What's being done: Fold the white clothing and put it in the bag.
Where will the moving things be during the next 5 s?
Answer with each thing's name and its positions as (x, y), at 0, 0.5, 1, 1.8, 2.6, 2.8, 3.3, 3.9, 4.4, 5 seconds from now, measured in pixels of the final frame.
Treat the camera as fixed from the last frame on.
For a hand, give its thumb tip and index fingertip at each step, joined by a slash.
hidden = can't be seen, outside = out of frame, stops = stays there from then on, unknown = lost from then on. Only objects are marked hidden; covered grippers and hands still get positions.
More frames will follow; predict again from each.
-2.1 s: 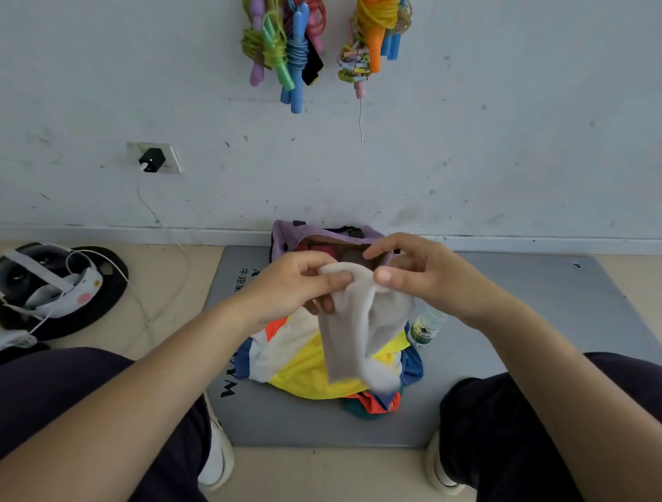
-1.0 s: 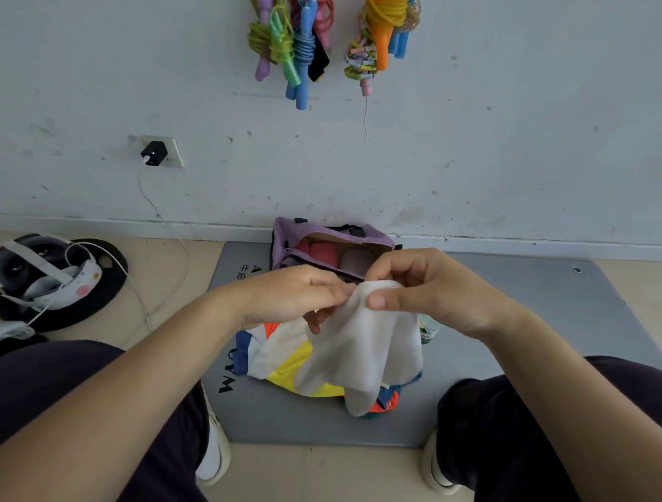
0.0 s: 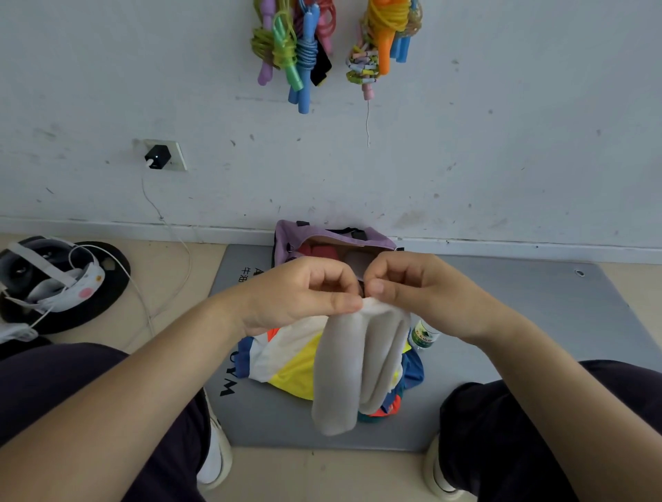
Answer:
white cloth: (357, 357) (366, 329) (354, 334) (378, 307) (363, 330) (343, 358) (364, 316) (324, 309) (364, 351) (332, 316)
left hand: (362, 301)/(356, 304) (339, 273)/(306, 288) (352, 265)/(327, 287) (310, 267)/(313, 275) (348, 275)/(348, 259) (369, 297)/(355, 309) (356, 270)/(353, 235) (308, 269)/(306, 234) (343, 286)/(351, 271) (327, 261)/(329, 267)
right hand: (367, 286)/(366, 296) (407, 235)/(409, 253) (378, 256)/(383, 266) (409, 242)/(411, 251) (370, 282)/(360, 248) (361, 285)/(353, 262) (365, 290)/(360, 293) (383, 271)/(384, 279) (364, 293)/(362, 293) (365, 299)/(359, 288)

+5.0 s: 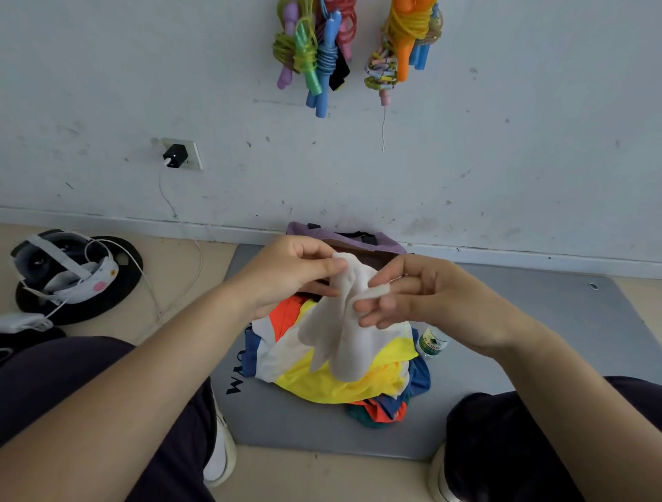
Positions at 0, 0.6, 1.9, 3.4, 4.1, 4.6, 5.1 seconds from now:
white cloth: (346, 319) (368, 376) (366, 352) (359, 300) (342, 301) (353, 342) (350, 330)
left hand: (342, 264)/(344, 270) (364, 272)/(365, 278) (348, 272)/(356, 282) (287, 243)/(296, 240) (281, 229)/(266, 239) (355, 270)/(361, 278) (352, 267)/(352, 259)
right hand: (381, 303)/(374, 292) (364, 291)/(369, 293) (367, 315)/(368, 302) (442, 252)/(444, 258) (423, 268)/(432, 265) (370, 286)/(373, 287) (397, 299)/(401, 287)

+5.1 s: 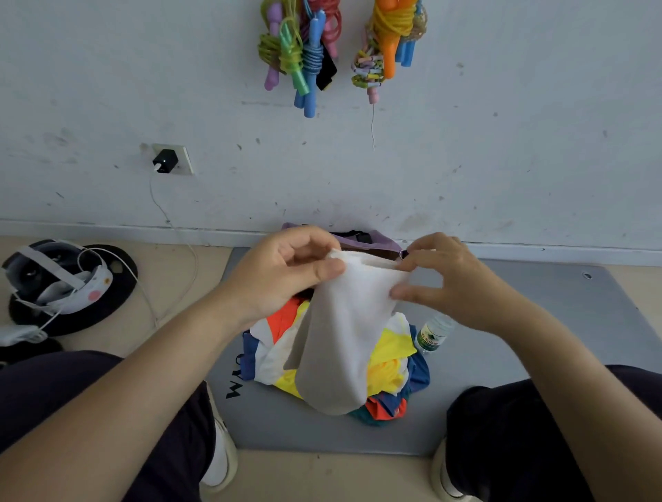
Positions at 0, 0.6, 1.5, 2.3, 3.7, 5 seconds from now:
white cloth: (343, 329) (376, 297) (342, 281) (357, 277) (361, 279) (372, 267)
left hand: (342, 265)/(342, 258) (318, 258)/(320, 255) (318, 239)/(331, 231) (320, 254)/(318, 239) (334, 270)/(325, 250) (342, 264)/(334, 257)
right hand: (390, 297)/(394, 284) (403, 267)/(416, 257) (394, 252)/(380, 243) (396, 258)/(391, 241) (388, 269)/(391, 263) (368, 253)/(368, 266)

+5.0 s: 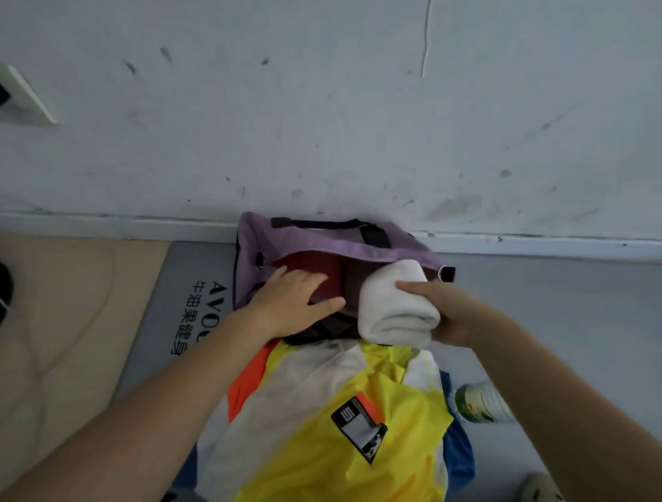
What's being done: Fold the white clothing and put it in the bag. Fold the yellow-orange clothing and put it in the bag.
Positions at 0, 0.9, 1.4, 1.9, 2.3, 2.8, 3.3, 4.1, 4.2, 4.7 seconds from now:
white cloth: (395, 305) (363, 277) (373, 284) (379, 288) (379, 288) hidden hidden hidden hidden hidden
yellow-orange zip shirt: (326, 424) (326, 424) (326, 424) (326, 424) (328, 438) (357, 498) hidden outside outside outside
purple duffel bag: (336, 271) (337, 255) (344, 269) (333, 284) stops
left hand: (342, 300)/(326, 277) (326, 249)/(319, 220) (351, 264)/(344, 227) (344, 292)/(329, 293) (332, 399)/(317, 394) outside/(423, 468) unknown
right hand: (391, 284)/(387, 300) (362, 273)/(367, 262) (381, 284)/(390, 278) (392, 286)/(398, 286) (375, 409)/(384, 413) (444, 411)/(458, 453) unknown

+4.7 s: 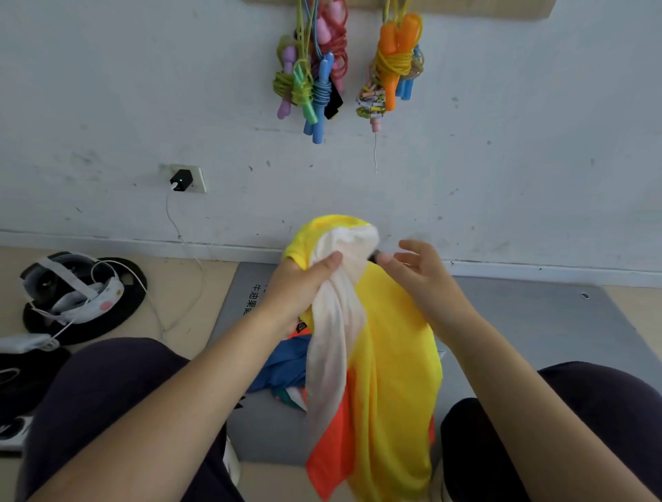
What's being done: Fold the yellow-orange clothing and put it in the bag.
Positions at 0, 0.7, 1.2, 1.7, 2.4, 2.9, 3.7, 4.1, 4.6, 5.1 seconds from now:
yellow-orange zip shirt: (367, 347) (333, 270) (355, 359) (372, 343) (314, 347) (337, 330) (368, 356) (337, 366) (325, 345) (341, 347)
left hand: (340, 251)/(334, 253) (342, 246)/(346, 233) (356, 274)/(345, 270) (368, 330)/(338, 303) (336, 236)/(341, 260) (353, 281)/(349, 258) (363, 298)/(347, 246) (352, 275)/(345, 270) (332, 256)/(332, 249) (339, 305)/(343, 272)
right hand: (379, 251)/(394, 242) (360, 276)/(363, 289) (377, 274)/(378, 285) (358, 291)/(352, 298) (357, 299)/(350, 304) (365, 283)/(354, 292) (371, 275)/(356, 291) (370, 282)/(374, 280) (371, 281)/(355, 291) (397, 260)/(391, 261)

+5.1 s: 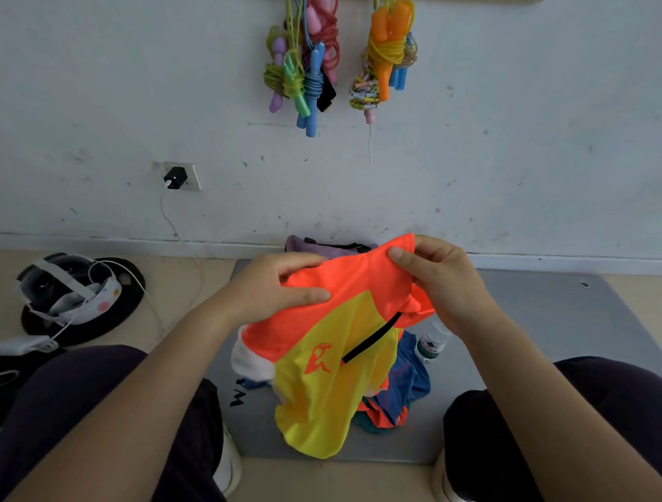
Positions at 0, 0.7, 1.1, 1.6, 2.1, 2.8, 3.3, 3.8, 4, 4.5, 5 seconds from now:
yellow-orange zip shirt: (336, 342) (353, 345) (351, 343) (352, 343) (344, 359) (320, 332) (342, 333) (358, 344) (355, 340) (355, 341) (354, 350)
left hand: (333, 299)/(337, 265) (346, 283)/(347, 266) (346, 272)/(350, 261) (340, 271)/(338, 274) (364, 341)/(329, 329) (335, 250)/(338, 245) (300, 252)/(282, 269) (273, 243)/(283, 245) (289, 239)/(290, 251) (288, 246)/(299, 251) (327, 257)/(324, 244)
right hand: (391, 252)/(385, 253) (383, 251)/(379, 254) (378, 252)/(375, 255) (382, 253)/(381, 255) (369, 256)/(366, 259) (364, 279)/(347, 277) (411, 242)/(417, 254) (416, 261)/(417, 271) (430, 241)/(426, 246) (422, 244)/(424, 249) (420, 230)/(427, 246)

